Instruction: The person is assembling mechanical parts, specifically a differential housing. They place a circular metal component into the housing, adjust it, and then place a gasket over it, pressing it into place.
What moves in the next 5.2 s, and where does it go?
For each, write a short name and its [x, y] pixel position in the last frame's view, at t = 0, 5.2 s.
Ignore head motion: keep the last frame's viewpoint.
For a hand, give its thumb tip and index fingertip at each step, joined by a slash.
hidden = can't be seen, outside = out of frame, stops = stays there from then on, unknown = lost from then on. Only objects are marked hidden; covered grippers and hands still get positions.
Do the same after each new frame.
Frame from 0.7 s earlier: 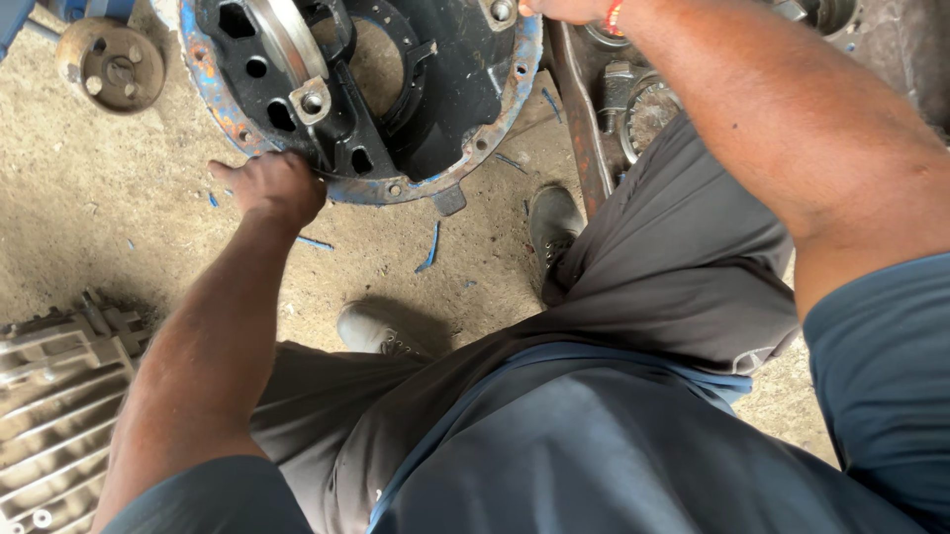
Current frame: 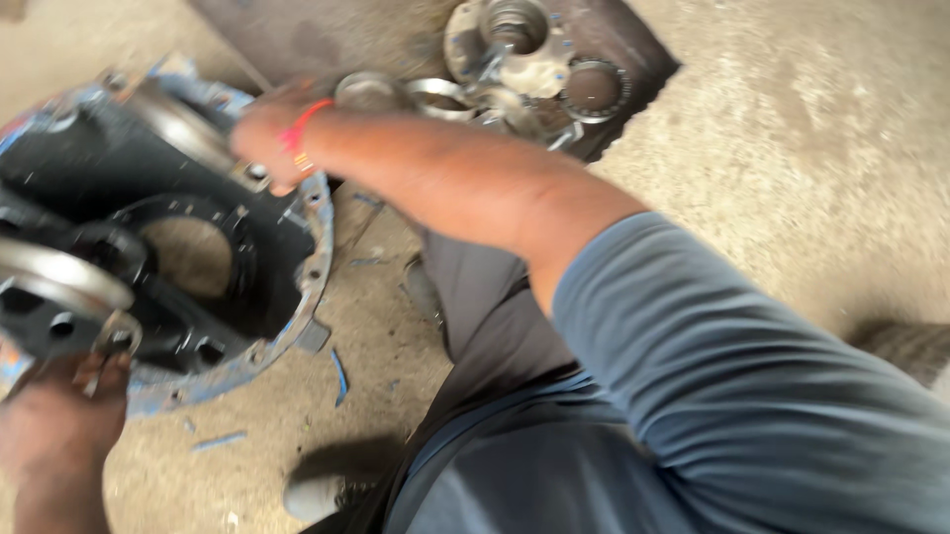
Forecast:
round blue flanged bearing housing: [508, 44] [449, 150]
left hand: [116, 364]/[89, 374] [199, 362]/[175, 353]
right hand: [288, 192]/[263, 161] [445, 126]/[478, 136]

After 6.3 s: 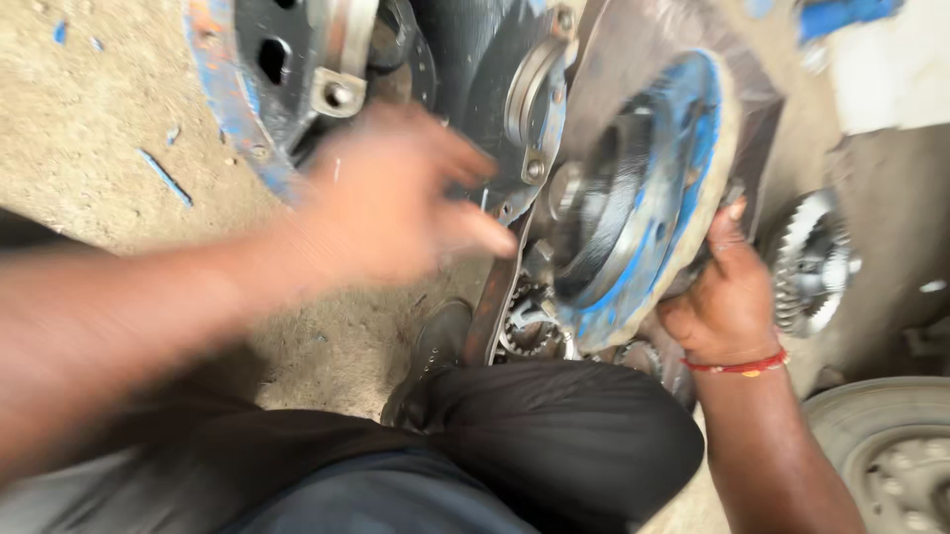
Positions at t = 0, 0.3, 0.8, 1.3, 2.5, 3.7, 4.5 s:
round blue flanged bearing housing: [646, 205] [486, 270] [419, 245] [407, 248] [462, 214] [465, 236] [499, 259]
thin blue-gray gasket ring with bolt holes: hidden hidden hidden hidden [454, 215] [452, 242] [499, 273]
left hand: [471, 237]/[452, 160] [532, 348]/[491, 251] [463, 329]/[427, 264] [458, 322]/[429, 254] [426, 209]/[400, 75] [426, 229]/[428, 135] [501, 282]/[491, 234]
right hand: [724, 211]/[670, 190] [560, 253]/[514, 252] [502, 199]/[452, 210] [488, 195]/[469, 165] [499, 254]/[537, 183] [547, 276]/[536, 213] [534, 249]/[504, 196]

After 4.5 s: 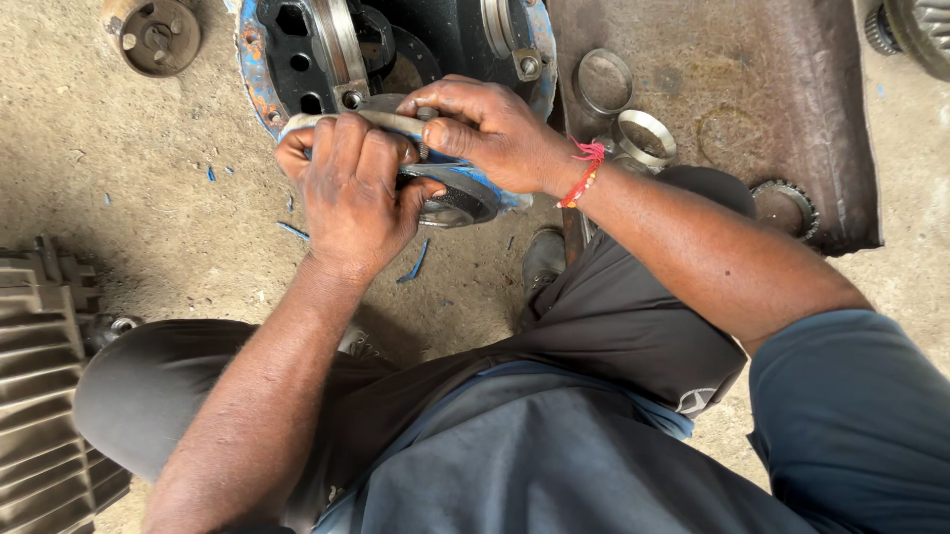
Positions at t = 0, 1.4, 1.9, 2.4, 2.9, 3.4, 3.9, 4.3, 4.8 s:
round blue flanged bearing housing: [423, 166] [392, 149] [388, 148] [401, 148] [430, 146] [400, 150] [392, 163] [376, 156] [424, 186]
thin blue-gray gasket ring with bolt holes: [430, 178] [398, 159] [395, 158] [408, 160] [437, 153] [407, 158] [393, 169] [378, 160] [424, 186]
left hand: [444, 186]/[398, 150] [416, 166]/[370, 156] [410, 165]/[363, 154] [408, 172]/[373, 142] [404, 180]/[369, 160] [389, 174]/[346, 169] [352, 165]/[305, 159] [354, 164]/[302, 166] [366, 185]/[328, 192]
right hand: [427, 139]/[406, 115] [434, 144]/[427, 123] [432, 149]/[430, 124] [433, 144]/[444, 125] [467, 147]/[473, 68] [450, 124]/[452, 47] [492, 128]/[490, 75] [462, 123]/[451, 102] [476, 123]/[492, 129]

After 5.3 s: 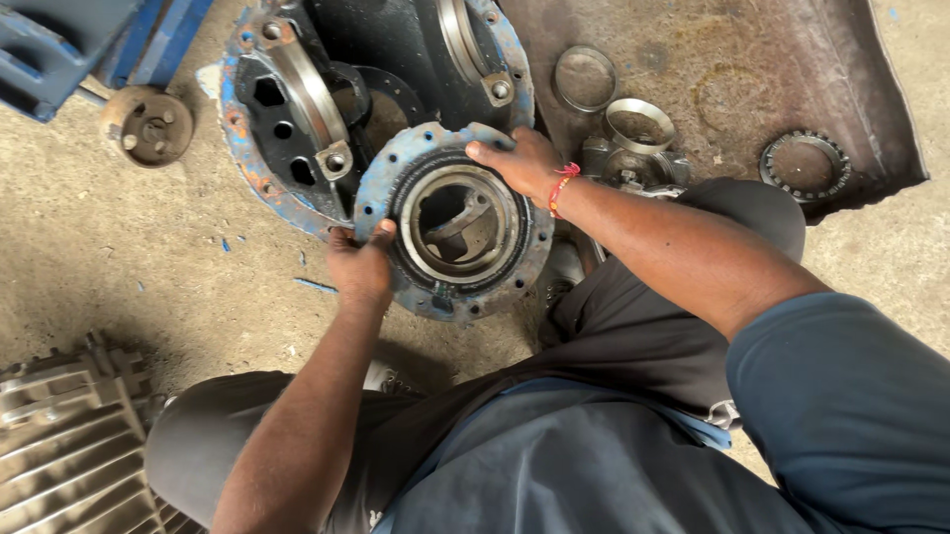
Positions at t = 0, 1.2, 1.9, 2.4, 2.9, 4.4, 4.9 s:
round blue flanged bearing housing: [454, 221] [436, 208] [426, 183] [431, 187] [433, 202] [436, 212] [436, 212]
thin blue-gray gasket ring with bolt holes: [454, 221] [436, 209] [433, 186] [442, 191] [441, 203] [447, 212] [447, 211]
left hand: [388, 223]/[372, 224] [378, 220]/[338, 233] [400, 243]/[388, 249] [409, 242]/[392, 241] [363, 225]/[365, 238] [393, 223]/[343, 231] [394, 217]/[346, 228]
right hand: [470, 150]/[503, 153] [500, 178]/[523, 164] [506, 180]/[527, 170] [506, 183]/[511, 176] [509, 158]/[514, 169] [476, 140]/[480, 142] [478, 140]/[485, 142]

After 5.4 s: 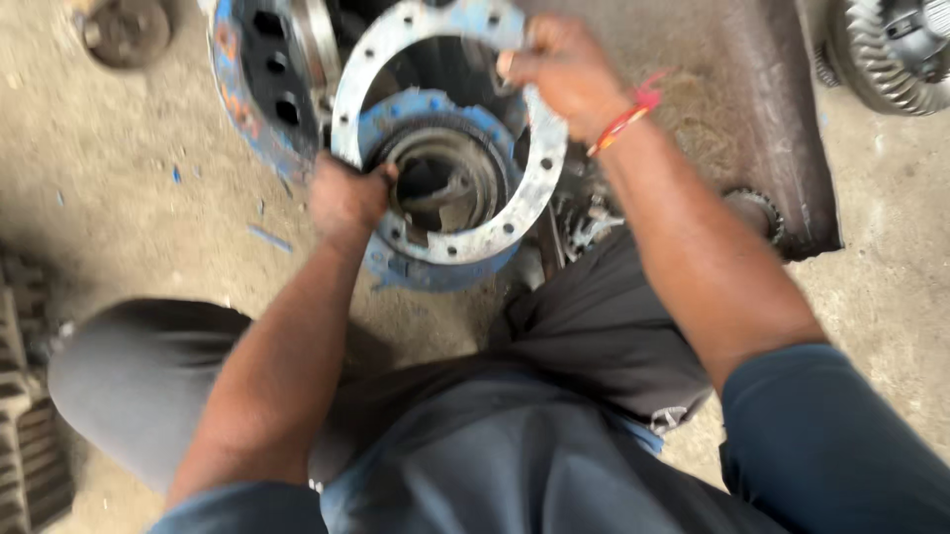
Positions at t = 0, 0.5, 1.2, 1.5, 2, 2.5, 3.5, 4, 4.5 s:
round blue flanged bearing housing: [438, 190] [447, 198] [456, 198] [447, 206] [440, 200] [431, 197] stops
thin blue-gray gasket ring with bolt holes: [448, 131] [474, 49] [687, 64] stops
left hand: [398, 175]/[338, 168] [398, 157]/[340, 158] [412, 157]/[355, 151] [341, 200]/[327, 210] [372, 228]/[373, 227] [381, 213]/[355, 225] [367, 207]/[351, 218] stops
right hand: [504, 67]/[518, 70] [595, 31]/[588, 34] [477, 169]/[496, 134] [479, 174]/[494, 144] [477, 169]/[493, 138] [484, 164]/[502, 140] [514, 158]/[511, 134] [485, 170]/[469, 151] [487, 171]/[474, 151]

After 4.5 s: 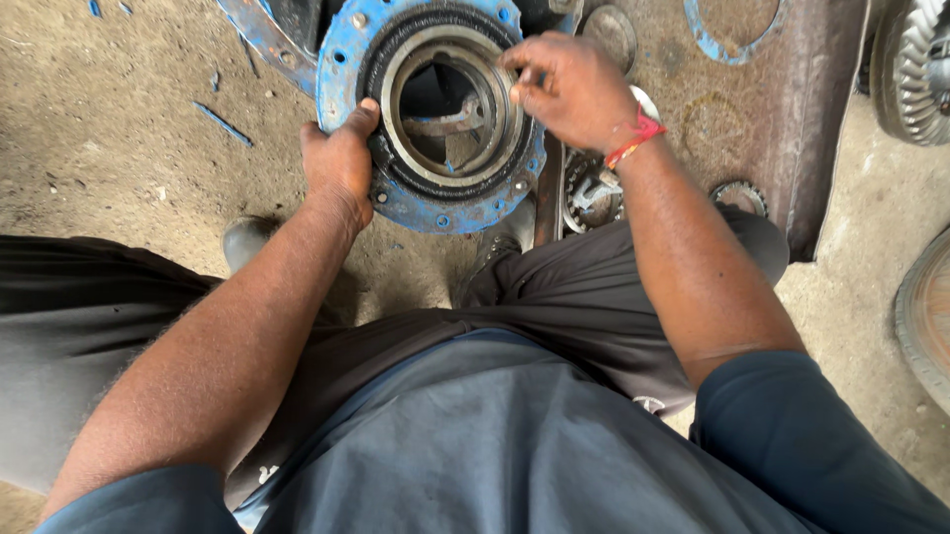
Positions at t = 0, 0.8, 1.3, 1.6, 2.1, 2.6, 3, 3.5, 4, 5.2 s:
right hand: [515, 94]/[506, 65] [448, 165]/[441, 152] [464, 162]/[446, 145] [453, 204]/[446, 200] [438, 272]/[430, 267] [437, 236]/[428, 220] [439, 208]/[449, 171] [438, 194]/[448, 174] [437, 194]/[447, 171] [529, 62]/[524, 77]

